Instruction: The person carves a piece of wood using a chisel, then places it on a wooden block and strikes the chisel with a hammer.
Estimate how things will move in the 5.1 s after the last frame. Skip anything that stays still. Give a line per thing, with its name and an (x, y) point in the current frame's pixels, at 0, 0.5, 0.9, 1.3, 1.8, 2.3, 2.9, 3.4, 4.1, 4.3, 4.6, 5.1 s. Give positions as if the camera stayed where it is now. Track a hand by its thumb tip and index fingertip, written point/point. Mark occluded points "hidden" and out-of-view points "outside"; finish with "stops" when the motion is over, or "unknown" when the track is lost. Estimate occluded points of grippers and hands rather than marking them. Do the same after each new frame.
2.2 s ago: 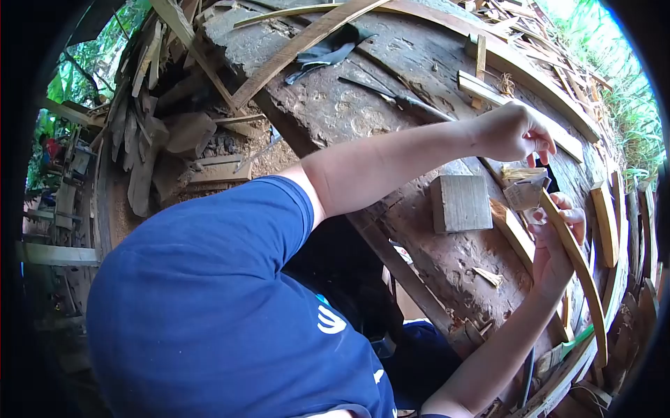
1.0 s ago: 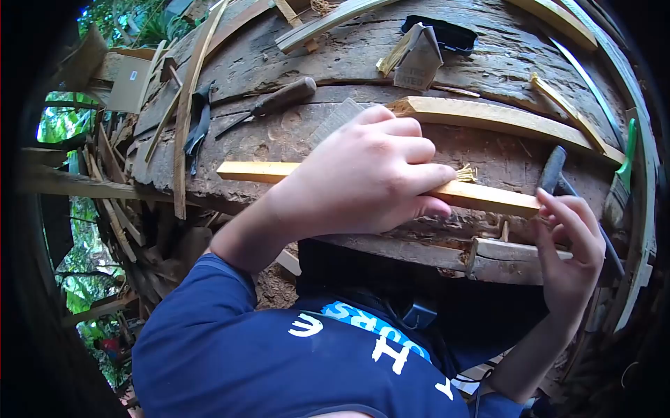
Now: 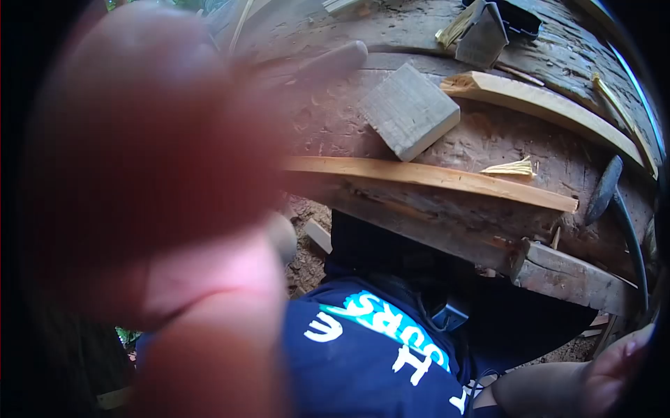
thin orange wood strip: (429, 176) (429, 176) (429, 176) (416, 186) (411, 177) (372, 96) (395, 89) (352, 90) (310, 80) (317, 91) (310, 98) (304, 91)
wooden-handled chisel: (314, 69) (314, 69) (314, 69) (314, 69) (314, 63) (341, 28) (409, 79) (559, 57) (516, 39) (501, 41) (493, 11) (479, 9)
square grey wooden block: (409, 111) (409, 111) (409, 111) (409, 111) (409, 111) (409, 111) (409, 111) (386, 79) (380, 75) stops
left hand: (420, 297)/(471, 139) (90, 299)/(40, 224) (73, 285)/(43, 215) (236, 62)/(233, 48) (306, 62)/(308, 47) (338, 25)/(330, 13) (402, 97)/(406, 54) (383, 106)/(382, 70) (342, 89)/(367, 62) (339, 99)/(336, 78) (334, 106)/(321, 87) (339, 96)/(322, 79)

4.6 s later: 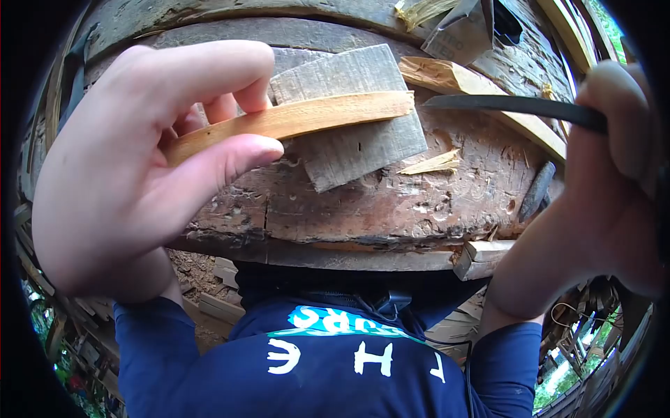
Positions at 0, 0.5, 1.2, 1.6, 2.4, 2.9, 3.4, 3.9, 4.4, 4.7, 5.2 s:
thin orange wood strip: (204, 140) (186, 128) (196, 143) (197, 144) (198, 139) (192, 150) (193, 152) (185, 156) (191, 148) (185, 155) (180, 156)
wooden-handled chisel: (591, 118) (585, 108) (525, 77) (529, 86) (527, 90) (534, 88) (525, 92) (528, 94) (525, 95) (527, 95) (543, 99)
left hand: (259, 154)/(226, 114) (270, 134)/(226, 95) (265, 157)/(227, 118) (274, 158)/(235, 120) (263, 142)/(227, 117) (271, 158)/(228, 124) (266, 150)/(229, 128) (289, 162)/(251, 144) (272, 164)/(240, 145) (277, 163)/(245, 139) (268, 156)/(260, 120)

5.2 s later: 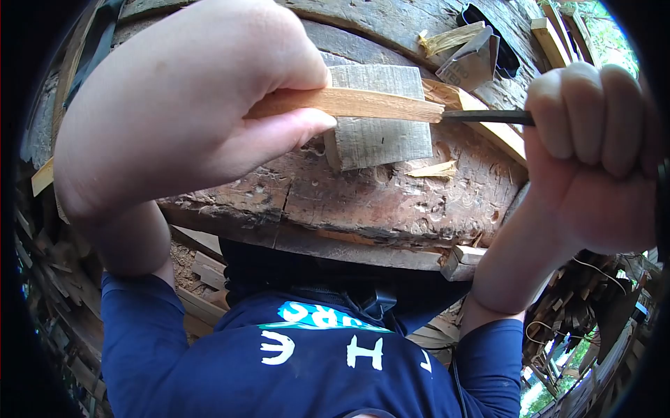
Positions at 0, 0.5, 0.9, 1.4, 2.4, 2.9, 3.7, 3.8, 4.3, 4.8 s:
thin orange wood strip: (262, 106) (268, 104) (268, 96) (260, 94) (264, 101) (180, 116) stops
wooden-handled chisel: (532, 118) (518, 120) (518, 119) (549, 128) (516, 124) hidden hidden hidden hidden hidden
dark-handled hammer: hidden hidden hidden (535, 249) (535, 249) (535, 249) (535, 249) (535, 249) (535, 249) (520, 214)
thick pale plank with bevelled end: (500, 130) (500, 130) (500, 130) (500, 130) (500, 130) (500, 130) (513, 143) (518, 146) (575, 164) (549, 176)
left hand: (321, 131)/(318, 101) (315, 114)/(280, 99) (310, 125)/(252, 95) (313, 126)/(239, 100) (320, 121)/(244, 95) (532, 146)/outside unknown

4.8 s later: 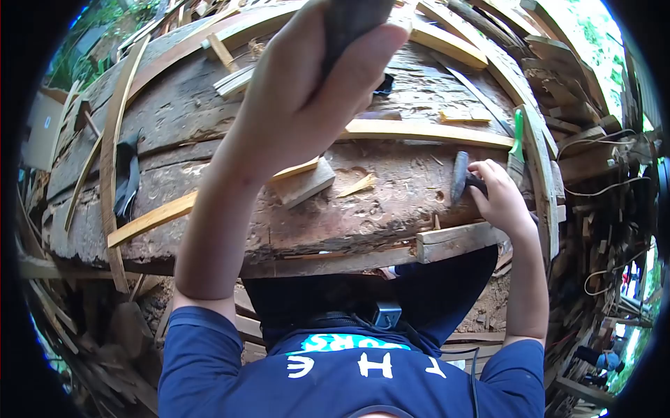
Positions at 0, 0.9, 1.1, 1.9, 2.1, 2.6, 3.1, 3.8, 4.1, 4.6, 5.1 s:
wooden-handled chisel: (337, 57) (343, 44) (345, 50) (343, 54) (342, 55) (345, 59) (335, 54) (337, 59) (338, 54) (336, 64) (342, 103)
dark-handled hammer: (476, 184) outside outside (581, 23) (620, 97) (629, 99) (623, 92) (623, 98) (620, 107) (520, 94) (450, 98)
left hand: (385, 24)/(375, 64) (394, 37)/(373, 55) (390, 37)/(374, 54) (397, 31)/(369, 72) (392, 30)/(368, 74) (395, 36)/(372, 75) (377, 49)/(377, 44) (379, 46)/(380, 48) (381, 43)/(380, 56) (380, 29)/(377, 58) (366, 19)/(360, 71)

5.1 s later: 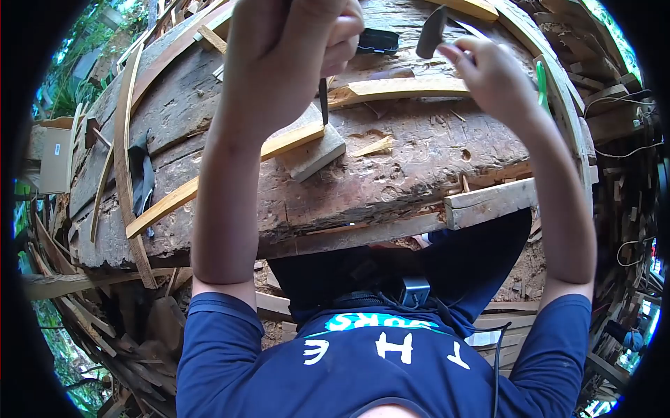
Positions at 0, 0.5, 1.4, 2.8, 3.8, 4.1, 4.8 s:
thin orange wood strip: (225, 172) (225, 172) (260, 159) (266, 156) (262, 152) (260, 151) (244, 163)
wooden-handled chisel: (319, 52) (354, 55) (384, 65) (376, 72) (381, 61) (369, 62) (299, 65)
dark-handled hammer: (461, 47) (465, 75) stops
left hand: outside/(335, 15) outside (308, 151)/(301, 128) (312, 150)/(318, 126) (308, 149)/(308, 132) (310, 148)/(310, 133) (299, 143)/(303, 130)
right hand: (442, 52)/(455, 63) (333, 105)/(320, 62) (364, 74)/(353, 72) (357, 92)/(345, 85) (375, 83)/(356, 54) (368, 79)/(354, 55) (303, 104)/(282, 84)

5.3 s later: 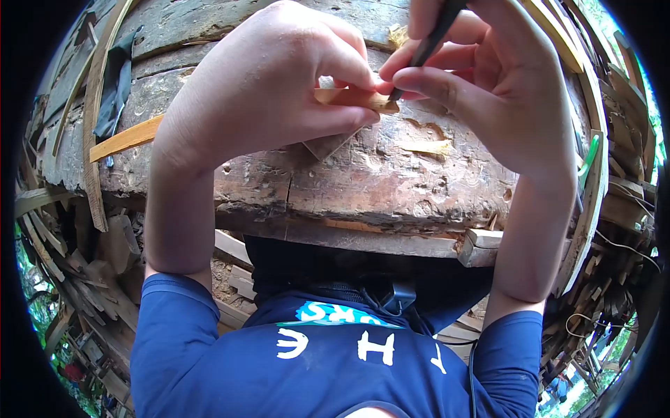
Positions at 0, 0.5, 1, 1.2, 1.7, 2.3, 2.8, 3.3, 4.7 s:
thin orange wood strip: (256, 102) (234, 110) (240, 106) (238, 106) (147, 151) stops
wooden-handled chisel: (445, 21) outside outside outside outside hidden hidden hidden (406, 106)
dark-handled hammer: (577, 158) (577, 158) (577, 158) (577, 158) (577, 158) (530, 92) (589, 80) hidden (532, 127)
right hand: (398, 81)/(403, 36) (389, 78)/(401, 26) (391, 77)/(396, 21) (394, 74)/(397, 24) (387, 81)/(395, 53) (523, 118)/(528, 90) (576, 112)/(583, 79) unknown

